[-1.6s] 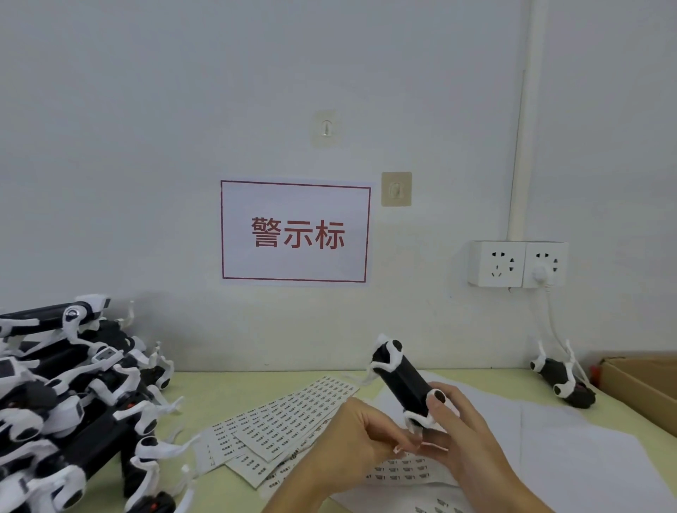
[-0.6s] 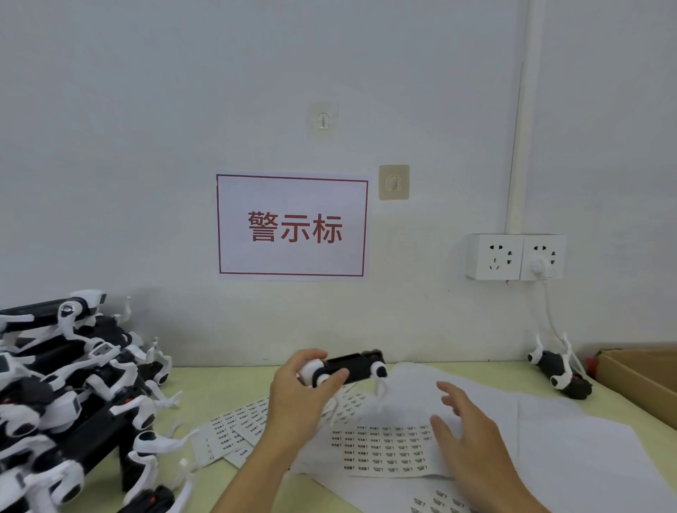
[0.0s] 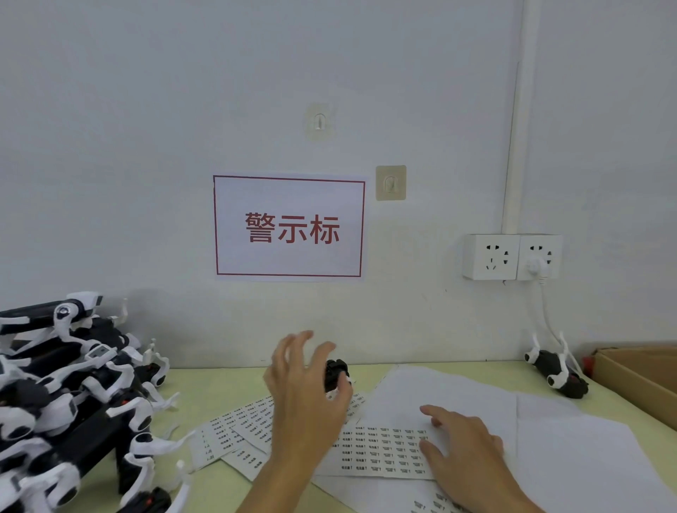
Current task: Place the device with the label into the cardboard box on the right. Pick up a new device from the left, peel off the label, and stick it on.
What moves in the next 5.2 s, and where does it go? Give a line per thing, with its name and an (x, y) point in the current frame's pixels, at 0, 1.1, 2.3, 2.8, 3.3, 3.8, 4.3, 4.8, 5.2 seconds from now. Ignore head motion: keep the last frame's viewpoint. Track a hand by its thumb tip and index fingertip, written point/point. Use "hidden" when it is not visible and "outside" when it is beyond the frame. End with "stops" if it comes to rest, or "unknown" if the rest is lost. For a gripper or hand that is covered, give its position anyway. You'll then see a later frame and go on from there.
black and white robot dog toy: (332, 376) (312, 383) stops
white sheet of printed labels: (383, 451) (407, 434) (409, 443) (411, 444) stops
left hand: (344, 371)/(338, 348) (428, 443)/(412, 402) (408, 428)/(412, 439) (413, 429)/(412, 437) (405, 431)/(410, 440) (416, 435)/(418, 435) (415, 432)/(420, 440) (412, 430)/(415, 442) (408, 425)/(410, 438)
right hand: (418, 426)/(420, 391) (424, 435)/(425, 397) (411, 439)/(414, 405) (418, 442)/(415, 405) (419, 442)/(416, 405) (420, 432)/(422, 392) (420, 441)/(421, 397) stops

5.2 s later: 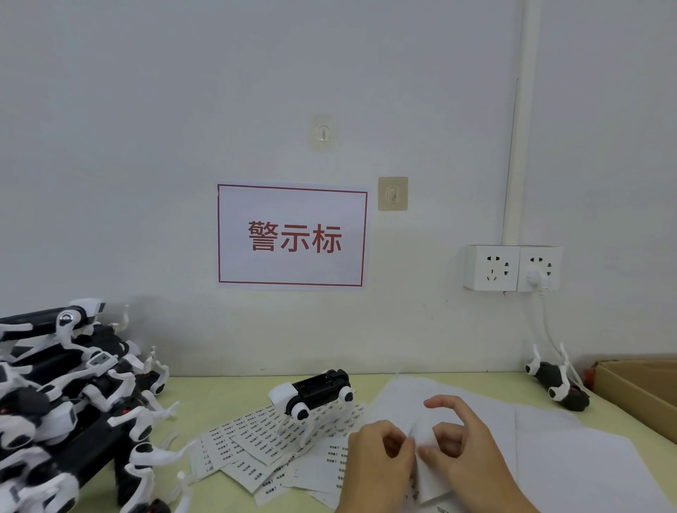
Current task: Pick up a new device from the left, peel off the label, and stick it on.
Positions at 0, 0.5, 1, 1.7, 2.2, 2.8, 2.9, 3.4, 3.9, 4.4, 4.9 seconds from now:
black and white robot dog toy: (313, 392) (313, 392) (313, 392) (313, 392) (313, 392) (313, 392) (313, 392) (321, 390) (332, 380) (365, 428) (378, 447)
white sheet of printed labels: (419, 461) (403, 467) (399, 473) stops
small white sticker label: hidden (383, 424) (392, 423) (404, 422) (410, 432) (416, 439) (416, 442) (415, 443) (413, 446) (424, 431) (442, 397)
left hand: (410, 437)/(412, 451) (386, 423)/(392, 439) (386, 423)/(396, 432) (397, 424)/(406, 432) (407, 436)/(415, 447) (382, 434)/(401, 441) (395, 436)/(409, 448) (320, 396)/(310, 354) (339, 386)/(315, 373) (375, 413)/(375, 382) (395, 448)/(399, 397)
right hand: (422, 453)/(422, 410) (427, 445)/(421, 416) (410, 468)/(375, 427) (424, 449)/(400, 428) (412, 441)/(411, 442) (417, 446)/(420, 455) (419, 449)/(418, 455) (417, 448)/(418, 456) (414, 451)/(417, 458) (425, 433)/(425, 444) (444, 399)/(442, 410)

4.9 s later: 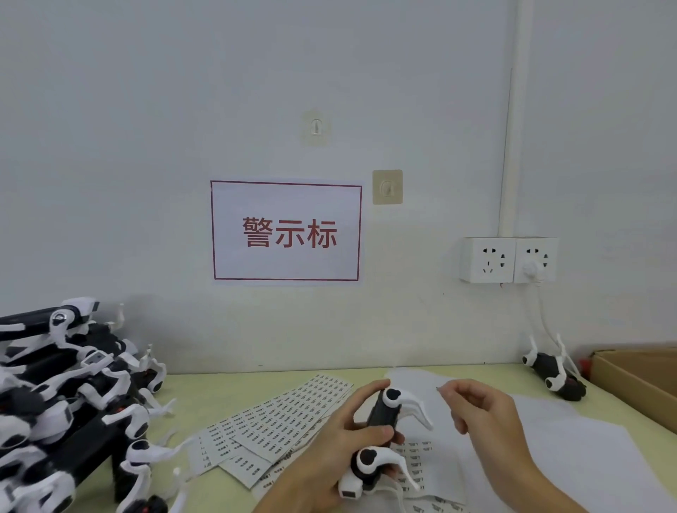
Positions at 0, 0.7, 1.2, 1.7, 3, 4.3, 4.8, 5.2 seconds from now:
black and white robot dog toy: (374, 440) (384, 437) (386, 435) (388, 434) (386, 431) (384, 433) (385, 432) (377, 437)
small white sticker label: (438, 389) (404, 414) (404, 417) (404, 417) (401, 412) (400, 411) (399, 411) (388, 411)
left hand: (392, 440)/(395, 390) (410, 437)/(406, 380) (413, 431)/(408, 376) (415, 429)/(411, 377) (410, 417)/(411, 375) (408, 416)/(412, 377) (400, 422)/(406, 377) (394, 430)/(393, 379)
right hand: (440, 391)/(438, 402) (403, 408)/(405, 415) (405, 409)/(408, 422) (407, 408)/(408, 424) (405, 403)/(400, 415) (402, 421)/(403, 417) (406, 397)/(410, 390) (429, 440)/(384, 408)

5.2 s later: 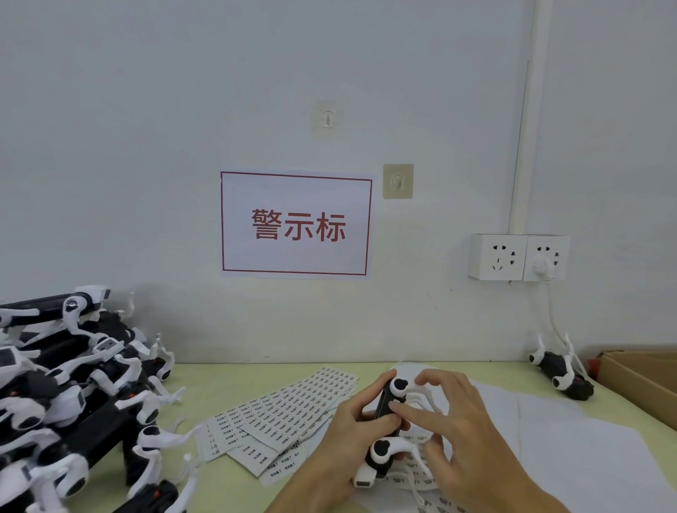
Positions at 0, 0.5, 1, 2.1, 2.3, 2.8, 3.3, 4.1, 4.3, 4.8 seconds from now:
black and white robot dog toy: (384, 429) (383, 430) (379, 428) (404, 394) (404, 381) (403, 370) (404, 372) (401, 376) (413, 410) (592, 352)
small white sticker label: (396, 405) (395, 407) (390, 402) hidden hidden hidden hidden (418, 377) (422, 399) hidden
left hand: (401, 424)/(400, 373) (402, 423)/(402, 376) (396, 419)/(397, 376) (411, 410)/(418, 369) (409, 389)/(401, 345) (383, 360)/(372, 342) (384, 340)/(385, 333) (361, 361)/(363, 344) (343, 386)/(353, 385) (339, 399)/(354, 403)
right hand: (436, 434)/(392, 402) (448, 440)/(400, 394) (453, 436)/(406, 399) (414, 396)/(405, 364) (417, 384)/(418, 361) (420, 376)/(431, 361) (433, 381)/(416, 388) (429, 382)/(424, 377) (432, 395)/(433, 412) (610, 354)/(590, 358)

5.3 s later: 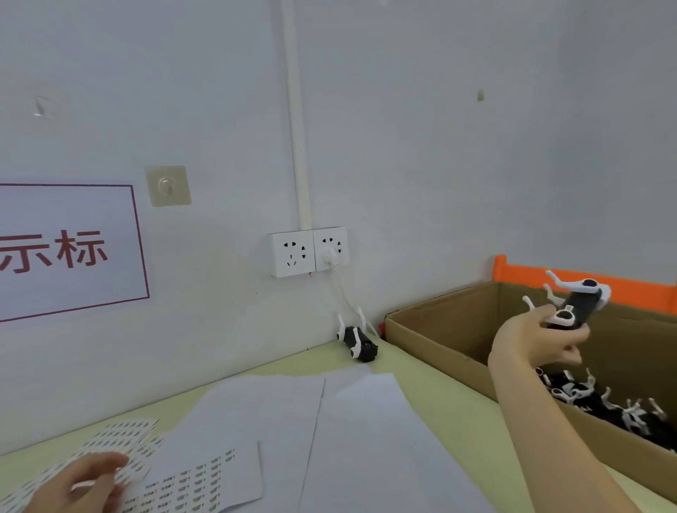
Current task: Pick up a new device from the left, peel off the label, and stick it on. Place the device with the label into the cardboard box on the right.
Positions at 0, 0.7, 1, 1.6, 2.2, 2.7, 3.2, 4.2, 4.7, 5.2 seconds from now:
black and white robot dog toy: outside outside outside outside outside outside outside (91, 468) outside outside
left hand: (108, 486)/(131, 476) (120, 493)/(152, 494) (129, 483)/(150, 492) outside outside outside outside (182, 417)/(205, 387) (128, 470)/(122, 426) outside/(60, 448)
right hand: (557, 312)/(580, 321) (355, 330)/(338, 331) (196, 446)/(185, 422) (185, 486)/(169, 463) (193, 500)/(176, 478) (182, 480)/(166, 455) (186, 478)/(170, 456) (205, 402)/(193, 413) (211, 411)/(200, 410) (204, 482)/(251, 409)

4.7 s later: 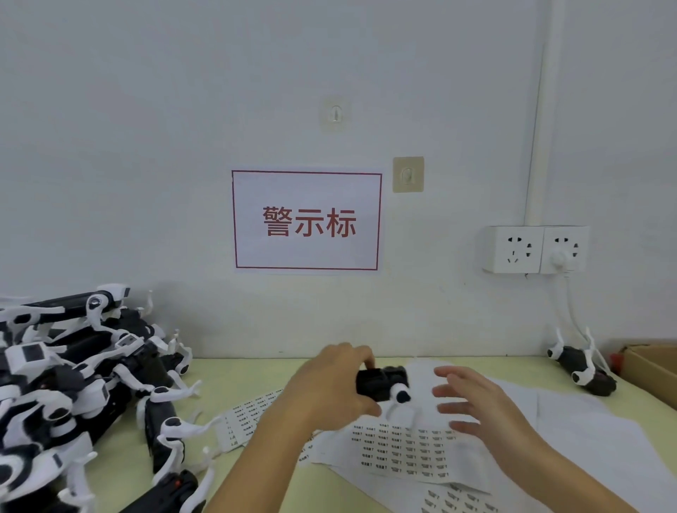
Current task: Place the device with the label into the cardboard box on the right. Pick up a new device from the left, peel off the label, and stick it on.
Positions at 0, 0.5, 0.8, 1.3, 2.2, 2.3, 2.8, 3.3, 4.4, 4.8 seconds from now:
black and white robot dog toy: (376, 384) (324, 395) (299, 405) stops
white sheet of printed labels: (404, 451) (404, 451) (411, 453) (435, 438) (439, 447) (439, 447) (441, 445) (442, 448) (440, 449) (429, 456)
left hand: (382, 405)/(375, 368) (327, 426)/(327, 368) (380, 410)/(381, 344) (431, 413)/(428, 403) (426, 420)/(441, 428) (425, 420)/(442, 429) (435, 420)/(442, 427) (433, 421)/(440, 425) (428, 424)/(438, 433) (408, 416)/(412, 421)
right hand: (442, 383)/(430, 379) (431, 444)/(466, 396) (438, 456)/(454, 406) (439, 424)/(439, 387) (428, 420)/(433, 394) (428, 421)/(434, 393) (437, 422)/(434, 391) (443, 425)/(433, 389) (439, 425)/(432, 386) (451, 420)/(450, 392)

